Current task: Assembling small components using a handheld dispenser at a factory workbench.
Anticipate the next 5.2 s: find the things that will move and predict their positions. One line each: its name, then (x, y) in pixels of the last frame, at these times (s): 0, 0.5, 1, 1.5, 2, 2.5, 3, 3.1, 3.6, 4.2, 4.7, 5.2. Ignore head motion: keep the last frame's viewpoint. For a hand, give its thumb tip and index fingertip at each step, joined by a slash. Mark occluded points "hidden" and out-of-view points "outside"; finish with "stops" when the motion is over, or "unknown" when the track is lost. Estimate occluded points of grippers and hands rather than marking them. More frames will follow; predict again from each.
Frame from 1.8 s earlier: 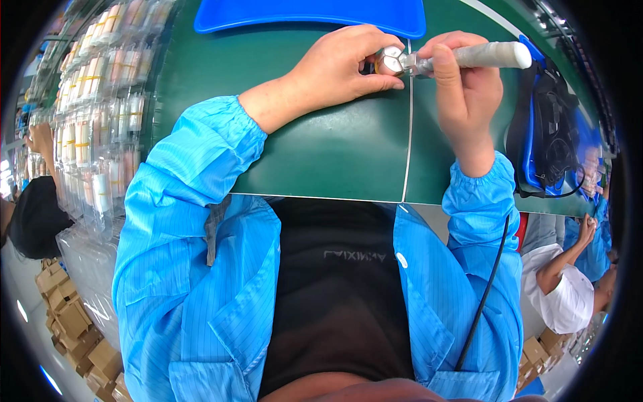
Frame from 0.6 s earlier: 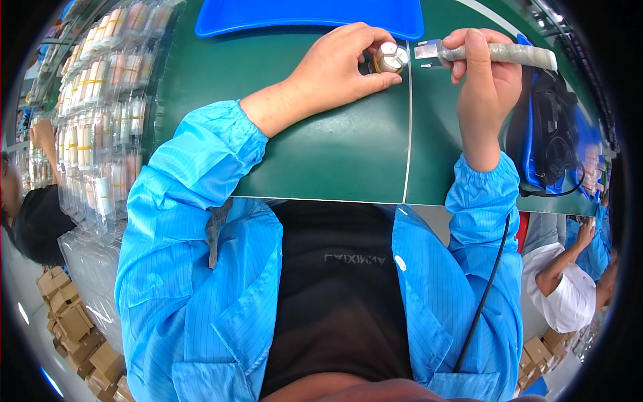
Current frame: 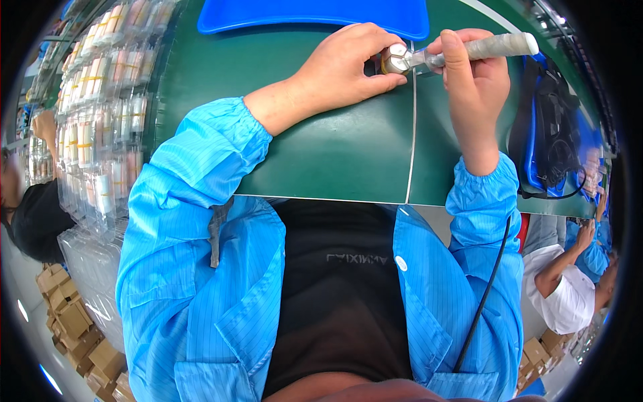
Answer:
grey tape-wrapped handheld dispenser tool: (474, 50) (475, 52) (494, 54) (481, 50) (488, 50) (480, 52) (481, 44) (471, 45) (437, 39) (437, 43) (432, 38) (428, 39)
rubber-banded bundle of small tubes: (394, 59) (394, 58) (391, 56) (397, 63) (396, 62) (395, 62) (387, 54) (382, 47) (358, 33) (118, 87) (68, 127) hidden
left hand: (400, 81)/(403, 50) (398, 80)/(403, 48) (398, 79)/(395, 39) (401, 83)/(406, 50) (398, 81)/(404, 50) (396, 81)/(405, 50) (382, 55)/(394, 35) (376, 41)/(393, 31) (340, 15)/(385, 21) unknown
right hand: (449, 38)/(449, 40) (451, 38)/(448, 40) (487, 37)/(469, 38) (463, 38)/(457, 38) (470, 36)/(464, 36) (460, 38)/(457, 39) (464, 32)/(457, 34) (446, 36)/(446, 37) (409, 36)/(417, 38) (419, 34)/(422, 37) (412, 29)/(417, 33) (402, 36)/(412, 39)

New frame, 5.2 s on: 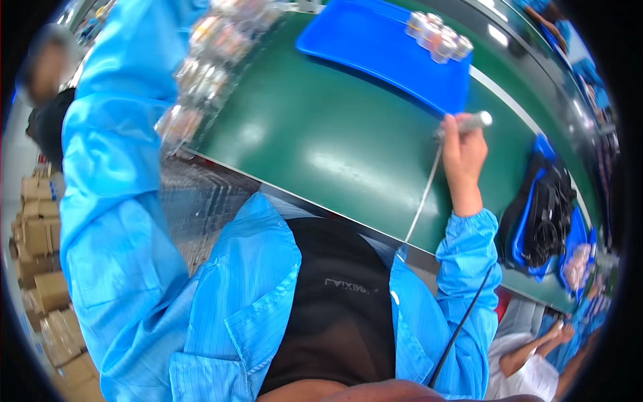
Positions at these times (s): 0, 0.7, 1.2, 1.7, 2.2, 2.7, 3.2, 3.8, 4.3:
grey tape-wrapped handheld dispenser tool: (465, 124) (461, 126) (512, 140) (495, 147) (498, 148) (504, 149) (501, 144) (500, 143) (511, 146)
rubber-banded bundle of small tubes: hidden (405, 29) (435, 140) (434, 143) (434, 143) (434, 144) (437, 140) stops
left hand: outside (411, 21)/(409, 6) (430, 163)/(442, 135) (432, 160)/(445, 136) (431, 159)/(445, 137) (430, 156)/(446, 134) (433, 157)/(444, 132) (434, 155)/(446, 133) (431, 150)/(450, 124)
right hand: (447, 116)/(453, 121) (443, 118)/(451, 125) (512, 126)/(501, 126) (486, 135)/(484, 134) (487, 135)/(485, 134) (503, 139)/(494, 135) (494, 132)/(486, 132) (484, 130)/(485, 131) (505, 132)/(496, 130)

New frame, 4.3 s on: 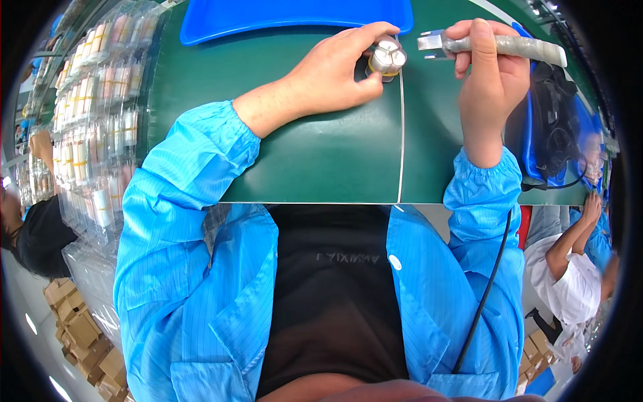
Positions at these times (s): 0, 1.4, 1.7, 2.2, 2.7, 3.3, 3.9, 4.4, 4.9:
grey tape-wrapped handheld dispenser tool: (492, 45) (467, 38) (473, 41) (443, 36) (435, 34) (438, 35) (435, 25) (434, 18) (429, 16)
rubber-banded bundle of small tubes: (387, 58) (384, 56) (383, 55) (379, 39) (375, 44) (356, 36) (364, 35) hidden (55, 176)
left hand: (385, 78)/(396, 38) (388, 76)/(391, 44) (388, 75)/(393, 43) (367, 25)/(387, 28) (370, 30)/(390, 34) (341, 13)/(388, 25) (354, 17)/(386, 23) unknown
right hand: (477, 27)/(463, 27) (446, 24)/(444, 28) (451, 23)/(443, 26) (416, 29)/(422, 33) (406, 32)/(414, 31) (410, 33)/(417, 33) (408, 17)/(415, 21) (413, 9)/(418, 16) (409, 7)/(416, 14)

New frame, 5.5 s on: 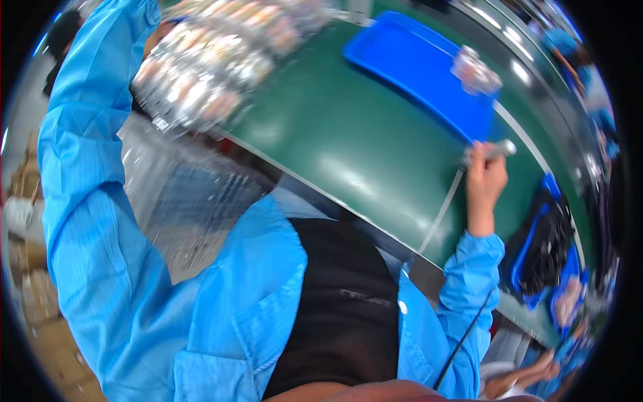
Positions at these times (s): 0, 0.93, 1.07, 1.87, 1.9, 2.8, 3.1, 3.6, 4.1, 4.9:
grey tape-wrapped handheld dispenser tool: (490, 152) (488, 153) (491, 155) (505, 172) (505, 171) (522, 175) (517, 169) (508, 164) stops
rubber-banded bundle of small tubes: hidden hidden (465, 107) (451, 160) (451, 160) (454, 155) stops
left hand: outside (462, 69)/(459, 46) (465, 117)/(472, 91) (448, 181)/(456, 156) (448, 181)/(456, 156) (450, 176)/(464, 149) (450, 173)/(459, 143) (450, 168)/(461, 150) stops
right hand: (478, 144)/(481, 149) (472, 144)/(476, 150) (475, 142)/(480, 149) (503, 159)/(497, 157) (501, 159)/(496, 157) (525, 163)/(512, 159) (516, 154)/(506, 154) (500, 148)/(496, 151) (499, 149)/(495, 152) (505, 150)/(499, 150)

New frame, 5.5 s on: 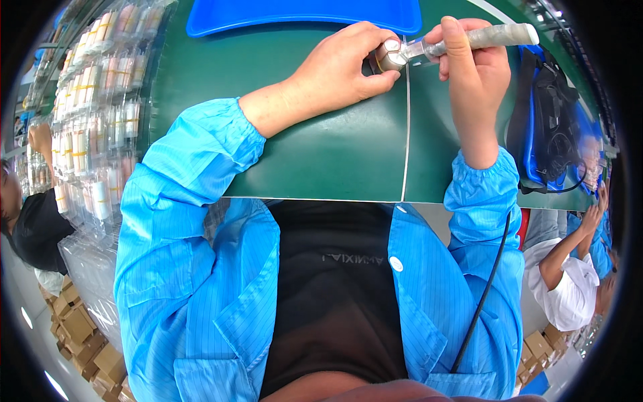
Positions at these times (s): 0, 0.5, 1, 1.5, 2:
grey tape-wrapped handheld dispenser tool: (472, 39) (469, 34) (443, 33) (444, 16) (449, 21)
rubber-banded bundle of small tubes: (389, 56) (378, 34) (356, 39) outside hidden
left hand: (393, 77)/(395, 47) (371, 25)/(387, 23) (343, 13)/(384, 17) outside (36, 125)/(33, 110)
right hand: (449, 23)/(446, 28) (452, 20)/(447, 26) (417, 27)/(422, 31) (420, 4)/(423, 11) (431, 5)/(432, 17)

